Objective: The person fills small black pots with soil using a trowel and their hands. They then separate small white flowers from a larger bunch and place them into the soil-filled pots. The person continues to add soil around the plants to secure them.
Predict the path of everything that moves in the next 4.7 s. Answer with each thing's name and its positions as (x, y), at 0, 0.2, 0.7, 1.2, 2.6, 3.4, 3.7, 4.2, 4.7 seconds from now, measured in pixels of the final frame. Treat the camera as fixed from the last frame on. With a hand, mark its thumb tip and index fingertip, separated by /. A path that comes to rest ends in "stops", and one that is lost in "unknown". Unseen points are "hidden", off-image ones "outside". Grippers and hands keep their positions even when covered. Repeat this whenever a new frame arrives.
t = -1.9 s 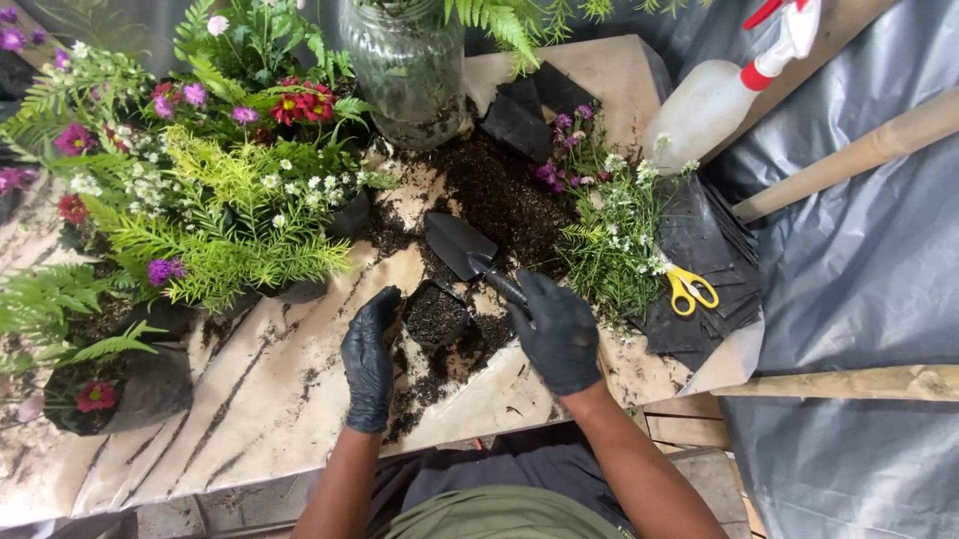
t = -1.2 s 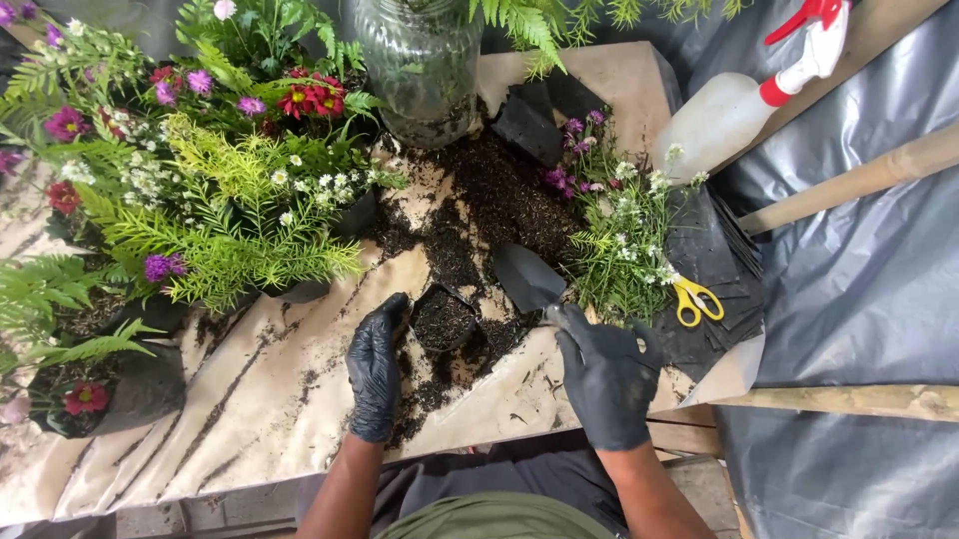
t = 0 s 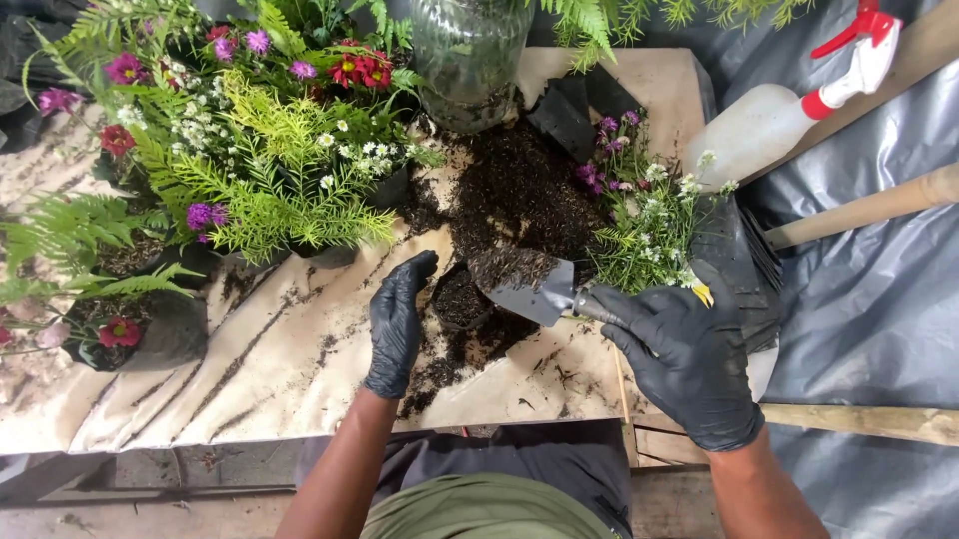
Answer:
black hand trowel: (548, 295) (533, 295) (512, 254) stops
white daisy sprig: (677, 195) (677, 195) (677, 195) (677, 195) (677, 195) (715, 186) (738, 193) (710, 197) (644, 188)
left hand: (415, 264)/(435, 252) (425, 259)/(445, 249) (489, 284)/(475, 260) (451, 282)/(445, 280) (408, 288)/(409, 272) (422, 301)/(418, 280) (418, 295)/(413, 275) (594, 304)/(590, 264) (668, 285)/(652, 270)
right hand: (609, 326)/(597, 289) (591, 325)/(576, 291) (538, 284)/(534, 262) (503, 313)/(494, 305) (648, 337)/(657, 336) (721, 233)/(729, 217) (731, 235)/(736, 229) (673, 251)/(682, 243) (651, 257)/(679, 244)

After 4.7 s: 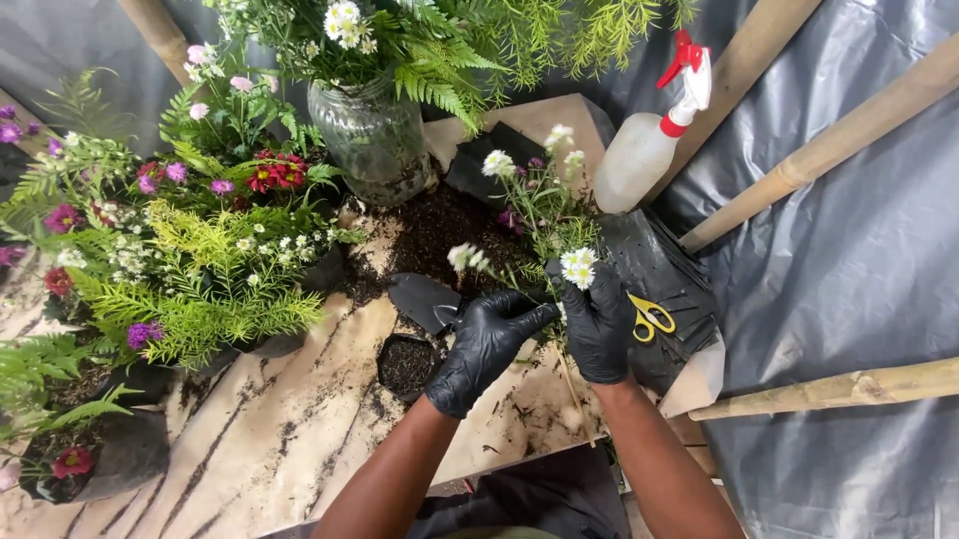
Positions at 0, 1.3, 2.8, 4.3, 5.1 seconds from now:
white daisy sprig: (536, 225) (465, 203) (445, 293) (425, 318) (431, 340)
left hand: (570, 307)/(558, 295) (511, 286)/(503, 269) (411, 355)/(406, 339) (399, 364)/(387, 353) (361, 369)/(378, 353)
right hand: (564, 283)/(583, 266) (494, 302)/(498, 269) (429, 335)/(431, 311) (427, 350)/(428, 323) (429, 359)/(434, 343)

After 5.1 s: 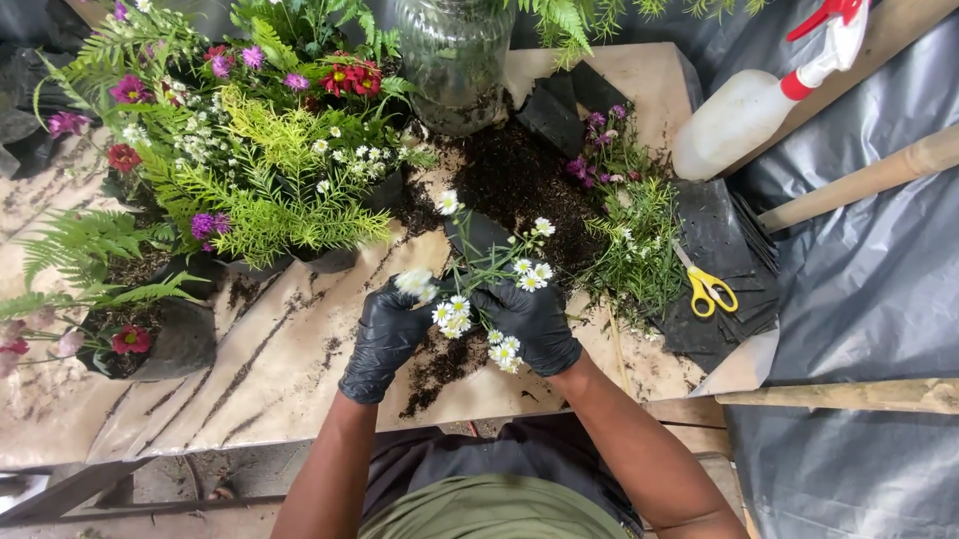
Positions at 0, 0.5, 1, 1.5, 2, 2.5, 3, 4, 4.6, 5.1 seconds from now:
small black soil-filled pot: hidden hidden hidden (469, 316) (475, 316) (462, 313) (457, 301) (455, 297) (451, 295) (447, 297)
white daisy sprig: (479, 281) (485, 295) (482, 295) (484, 295) (482, 296) (458, 287) (430, 275) (413, 274) stops
yellow-handled scissors: (703, 284) (703, 284) (703, 284) (703, 284) (703, 284) (703, 284) (703, 284) (703, 284) (699, 266) (688, 305)
left hand: (408, 299)/(425, 286) (458, 308)/(449, 297) (447, 313)/(441, 292) (449, 313)/(443, 280) (447, 320)/(439, 276) (464, 305)/(445, 265) (471, 300)/(471, 268) (406, 308)/(423, 281) (383, 315)/(408, 288) (371, 310)/(401, 286)
right hand: (477, 300)/(482, 285) (466, 314)/(480, 281) (484, 313)/(483, 298) (481, 309)/(497, 284) (491, 316)/(496, 302) (468, 318)/(464, 292) (520, 335)/(519, 315) (662, 290)/(675, 290) (697, 272)/(711, 271) (703, 302)/(731, 290)

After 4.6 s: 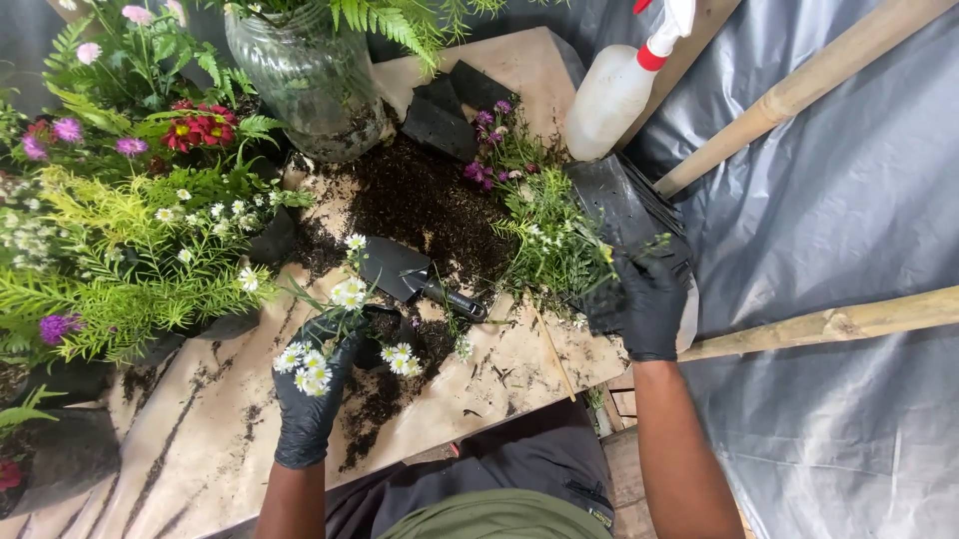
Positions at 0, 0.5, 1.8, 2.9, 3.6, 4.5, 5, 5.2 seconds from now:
small black soil-filled pot: (376, 334) (375, 336) (379, 337) (384, 354) stops
white daisy sprig: (333, 320) (334, 317) (344, 315) (368, 328) stops
green sprig with buds: (626, 250) (612, 242) (581, 249) (584, 237) (613, 257) (586, 265) (618, 269) (611, 282)
yellow-handled scissors: (607, 256) (601, 299) hidden (623, 299) stops
left hand: (307, 373)/(330, 337) (294, 370)/(323, 336) (289, 348)/(327, 317) (295, 418)/(285, 373) (549, 375)/(530, 339) (526, 358)/(524, 341) (528, 415)/(532, 408) (535, 449)/(530, 438)
right hand: (607, 261)/(620, 257) (617, 291)/(638, 275) (558, 265)/(562, 260) (551, 303)/(562, 279) (553, 319)/(565, 308) (550, 319)/(556, 301) (577, 312)/(588, 307) (569, 331)/(571, 322)

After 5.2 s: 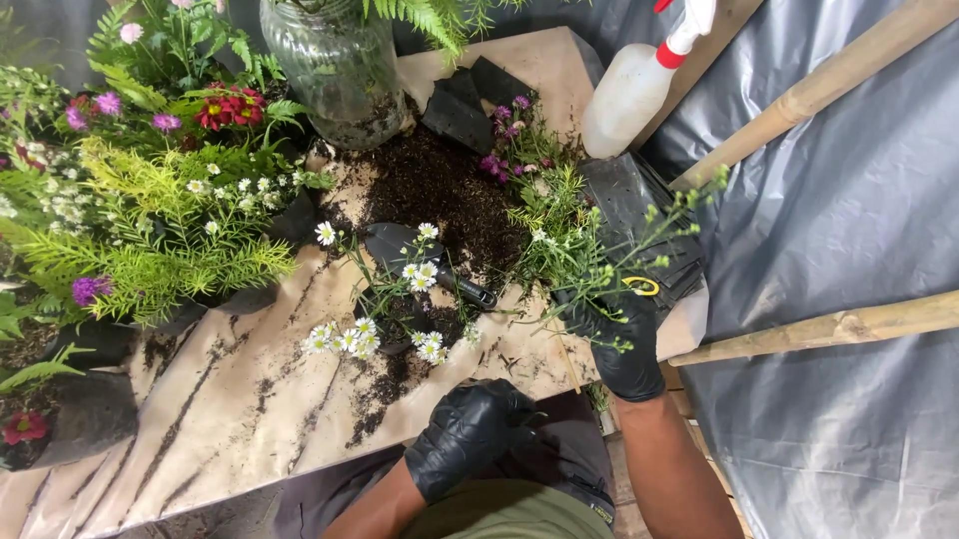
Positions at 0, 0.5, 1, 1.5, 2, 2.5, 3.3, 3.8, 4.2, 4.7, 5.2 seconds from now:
green sprig with buds: (617, 260) (487, 282) (475, 264) (452, 267) (428, 285) (425, 284) (414, 283) (422, 294) (411, 292) (406, 304) hidden
left hand: (536, 425)/(532, 415) (423, 386)/(416, 384) (363, 325)/(333, 288) (353, 295)/(275, 331) (369, 305)/(346, 300) (372, 307)/(353, 299) (366, 306)/(339, 307) (378, 310)/(363, 297) (367, 307)/(318, 317) (339, 339)/(320, 305) (299, 363)/(289, 333)
right hand: (574, 308)/(577, 299) (500, 301)/(494, 294) (466, 300)/(454, 284) (458, 297)/(443, 278) (415, 302)/(420, 270) (426, 310)/(430, 288) (420, 307)/(414, 298) (420, 313)/(421, 288) (403, 315)/(432, 329) (421, 325)/(423, 292) (452, 326)/(442, 304)

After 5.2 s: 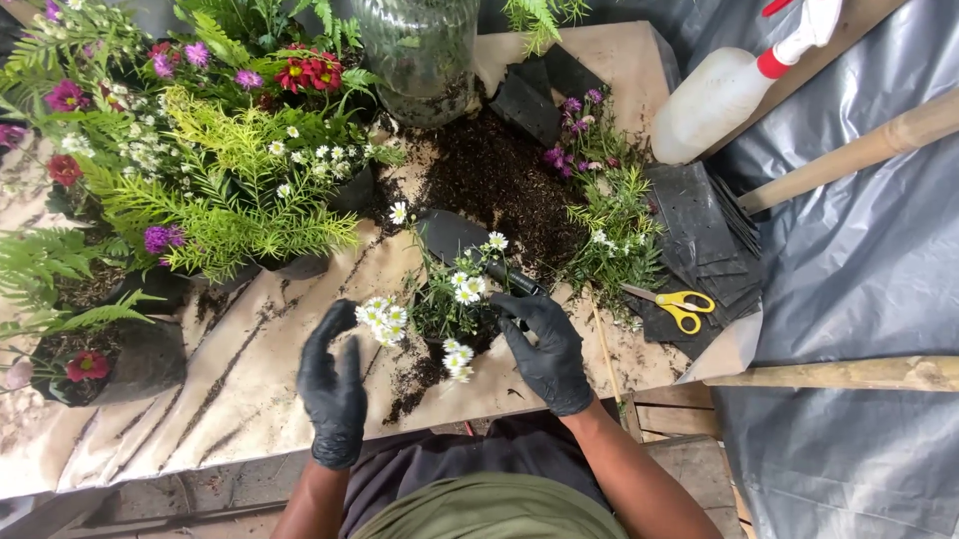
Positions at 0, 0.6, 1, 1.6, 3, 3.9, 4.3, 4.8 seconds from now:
small black soil-filled pot: (447, 320) (440, 330) (445, 328) (426, 320) (443, 322) stops
left hand: (351, 339)/(342, 308) (432, 354)/(413, 341) (401, 346)/(392, 305) (413, 333)/(408, 304) (453, 340)/(435, 310) (462, 341)/(441, 323) (456, 342)/(440, 322) (453, 342)/(444, 315)
right hand: (502, 321)/(497, 298) (475, 331)/(475, 294) (471, 307)/(471, 300) (610, 305)/(631, 298) (478, 301)/(484, 296) (471, 300)/(485, 271) (459, 311)/(482, 279) (470, 304)/(481, 275)

